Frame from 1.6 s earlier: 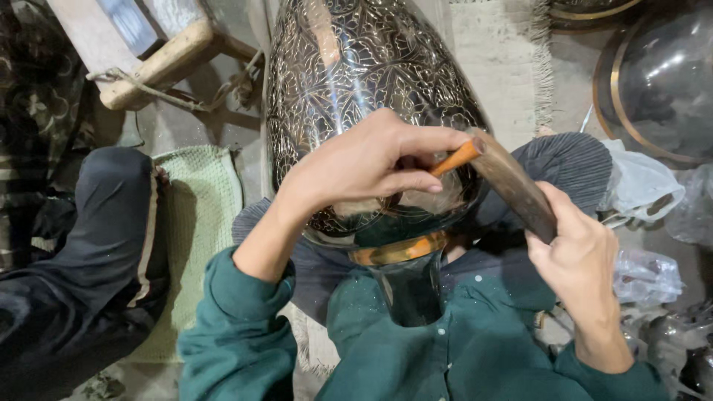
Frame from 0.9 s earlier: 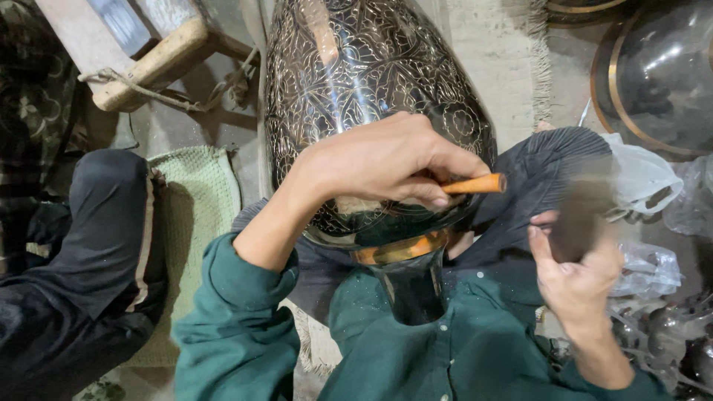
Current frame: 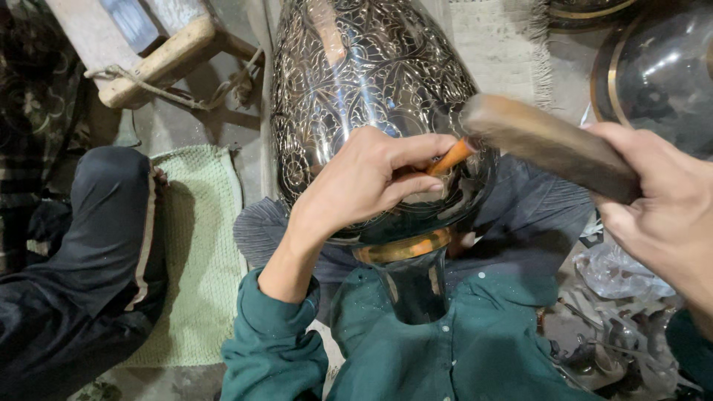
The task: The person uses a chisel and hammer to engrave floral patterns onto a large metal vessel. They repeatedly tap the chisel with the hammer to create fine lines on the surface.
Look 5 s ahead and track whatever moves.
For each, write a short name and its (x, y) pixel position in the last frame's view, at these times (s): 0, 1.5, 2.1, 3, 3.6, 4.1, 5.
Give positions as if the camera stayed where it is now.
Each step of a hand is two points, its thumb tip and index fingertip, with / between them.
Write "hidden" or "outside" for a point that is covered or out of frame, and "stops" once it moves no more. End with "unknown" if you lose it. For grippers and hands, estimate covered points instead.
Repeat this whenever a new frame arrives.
orange-handled chisel: (448, 159) (436, 170) (442, 163) (377, 184) (391, 178) (380, 159) (445, 169)
wooden mallet stick: (551, 147) (534, 184) (588, 160) (487, 140) (499, 118) (511, 130) (549, 161)
left hand: (443, 188)/(458, 141) (438, 191)/(455, 151) (433, 188)/(453, 146) (398, 183)/(380, 173) (400, 185)/(392, 183) (404, 171)/(383, 141) (440, 188)/(457, 152)
right hand: (582, 181)/(585, 124) (590, 221)/(579, 170) (584, 191)/(583, 143) (621, 140)/(554, 77) (614, 159)/(546, 98) (599, 147)/(546, 97) (607, 191)/(607, 132)

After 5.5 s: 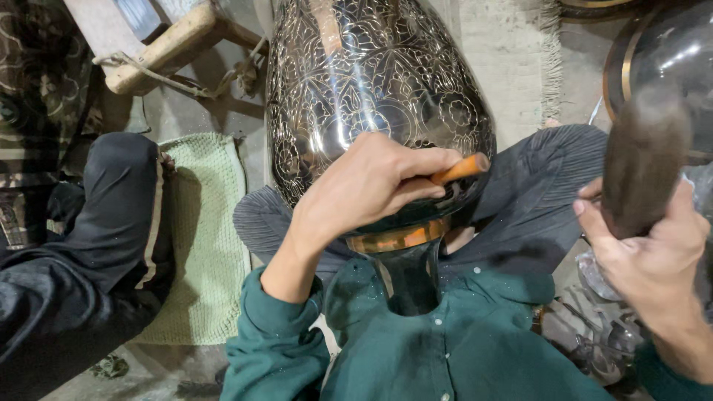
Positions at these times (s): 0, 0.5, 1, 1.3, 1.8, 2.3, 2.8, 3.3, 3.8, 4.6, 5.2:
orange-handled chisel: (458, 170) (460, 184) (437, 157) (443, 165) (399, 160) (363, 172) (407, 160) (455, 190) (445, 170) (386, 155) (403, 156)
wooden mallet stick: (643, 165) (551, 196) (520, 185) (618, 158) (521, 124) (476, 114) (531, 118) (538, 205) (538, 187) (520, 154) (518, 130)
left hand: (444, 193)/(462, 162) (443, 198)/(471, 174) (430, 182)/(450, 137) (430, 187)/(453, 153) (398, 174)/(397, 141) (389, 174)/(361, 157) (409, 178)/(411, 151) (437, 203)/(462, 178) (432, 188)/(455, 159) (404, 166)/(382, 134) (413, 168)/(406, 133)
right hand: (587, 210)/(609, 169) (576, 216)/(594, 177) (549, 233)/(545, 178) (569, 198)/(592, 160) (631, 157)/(580, 79) (599, 120)/(526, 74) (594, 161)/(578, 84) (541, 219)/(565, 197) (555, 213)/(588, 175) (572, 200)/(554, 144) (616, 161)/(572, 83)

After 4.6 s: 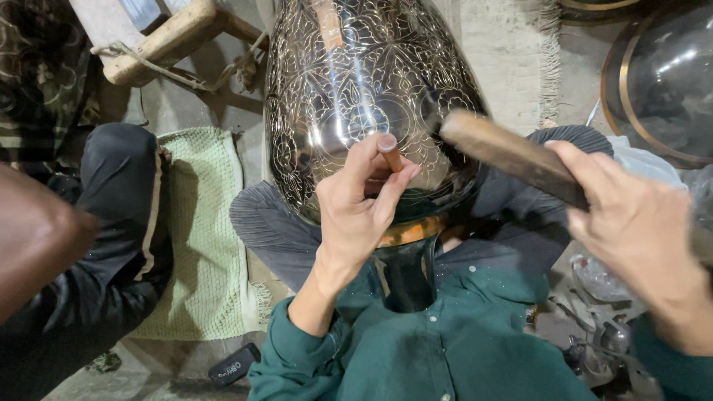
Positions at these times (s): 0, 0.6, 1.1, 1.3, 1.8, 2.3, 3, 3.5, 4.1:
orange-handled chisel: (392, 157) (409, 158) (451, 167) (467, 180) (467, 174) (474, 187) (430, 165) (386, 181) (390, 169)
wooden mallet stick: (524, 159) (524, 136) (579, 175) (571, 197) (534, 213) (590, 222) (534, 161) (489, 154) (487, 139)
left hand: (410, 168)/(389, 136) (418, 170)/(413, 135) (441, 190)/(466, 149) (444, 198)/(478, 165) (454, 197)/(484, 168) (446, 204)/(481, 179) (427, 181)/(439, 148) (402, 179)/(386, 170) (404, 174)/(393, 161)
right hand: (575, 206)/(558, 150) (620, 169)/(579, 90) (590, 204)/(611, 149) (576, 219)/(610, 176) (537, 245)/(555, 207) (545, 229)/(580, 205) (604, 190)/(601, 122) (622, 166)/(544, 126) (608, 153)/(555, 93)

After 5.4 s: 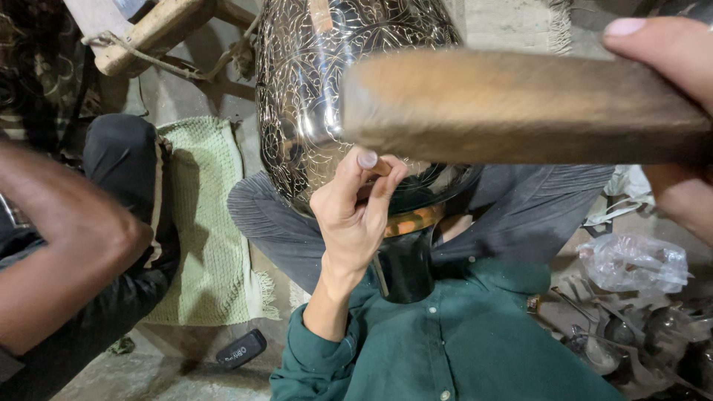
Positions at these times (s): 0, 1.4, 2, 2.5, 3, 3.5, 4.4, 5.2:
orange-handled chisel: (378, 166) (368, 199) (375, 117) (386, 123) (375, 135) (364, 151) (345, 179) (430, 121)
wooden mallet stick: (524, 108) (465, 160) (508, 114) (583, 48) (505, 85) (413, 171) (405, 115) (630, 71)
left hand: (393, 168)/(380, 157) (394, 188)/(378, 175) (394, 139)/(374, 91) (396, 143)/(385, 92) (387, 147)/(369, 103) (368, 178)/(352, 176) (375, 160)/(357, 157) (429, 155)/(440, 107)
right hand: (636, 153)/(611, 69) (589, 136)/(513, 97) (575, 159)/(543, 87) (597, 121)/(577, 34) (627, 86)/(569, 27) (495, 150)/(421, 77) (546, 87)/(461, 48) (617, 160)/(642, 94)

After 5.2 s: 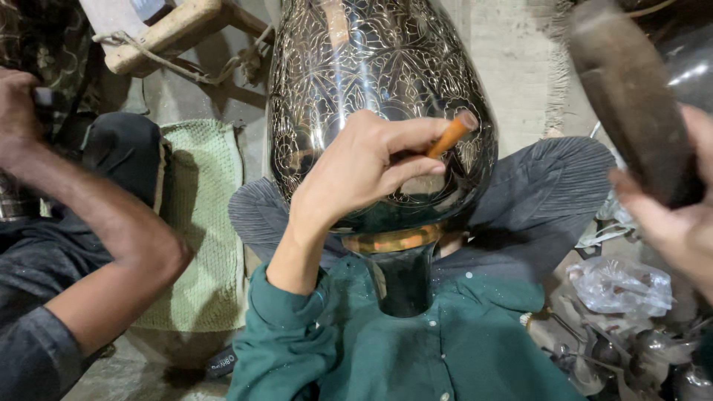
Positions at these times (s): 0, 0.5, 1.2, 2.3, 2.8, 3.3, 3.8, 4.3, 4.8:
orange-handled chisel: (449, 137) (393, 113) (408, 124) (372, 182) (425, 137) (390, 174) (463, 142) (501, 185) (507, 194)
wooden mallet stick: (635, 102) (544, 157) (535, 86) (462, 135) (538, 92) (458, 130) (594, 131) (610, 213) (599, 244)
left hand: (446, 169)/(460, 125) (416, 142)/(404, 82) (416, 145)/(409, 88) (401, 166)/(378, 156) (428, 162)/(424, 132) (418, 168)/(389, 158) (461, 171)/(469, 129) (475, 201)/(504, 178) (479, 212)/(511, 189)
right hand: (619, 185)/(646, 125) (578, 205)/(577, 142) (605, 117)/(579, 51) (595, 118)/(531, 67) (621, 133)/(575, 72) (603, 150)/(538, 96) (622, 206)/(624, 123) (568, 234)/(624, 205) (543, 253)/(590, 229)

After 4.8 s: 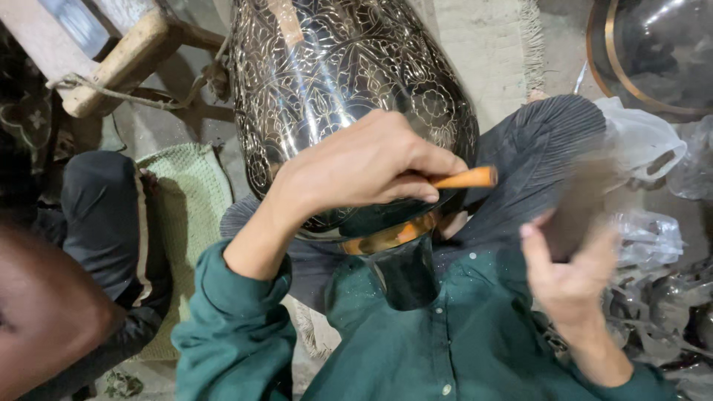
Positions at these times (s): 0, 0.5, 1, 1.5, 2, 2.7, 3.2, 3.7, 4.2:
orange-handled chisel: (463, 179) (465, 203) (471, 194) (470, 194) (462, 179) (357, 167) (372, 173) (369, 183) hidden
wooden mallet stick: (579, 209) (517, 235) (523, 217) (536, 219) (575, 216) (489, 139) (467, 130) (466, 140) (478, 151)
left hand: (438, 202)/(467, 173) (438, 224)/(460, 220) (436, 212)/(497, 190) (440, 210)/(495, 193) (439, 198)/(475, 168) (383, 171)/(350, 153) (389, 174)/(380, 173) (390, 180)/(376, 179) (391, 186)/(380, 187)
right hand: (526, 227)/(567, 195) (506, 249)/(545, 228) (506, 246)/(543, 217) (521, 236)/(561, 214) (534, 223)/(584, 200) (553, 188)/(527, 126) (601, 130)/(531, 77) (598, 142)/(541, 93) (601, 143)/(524, 111)

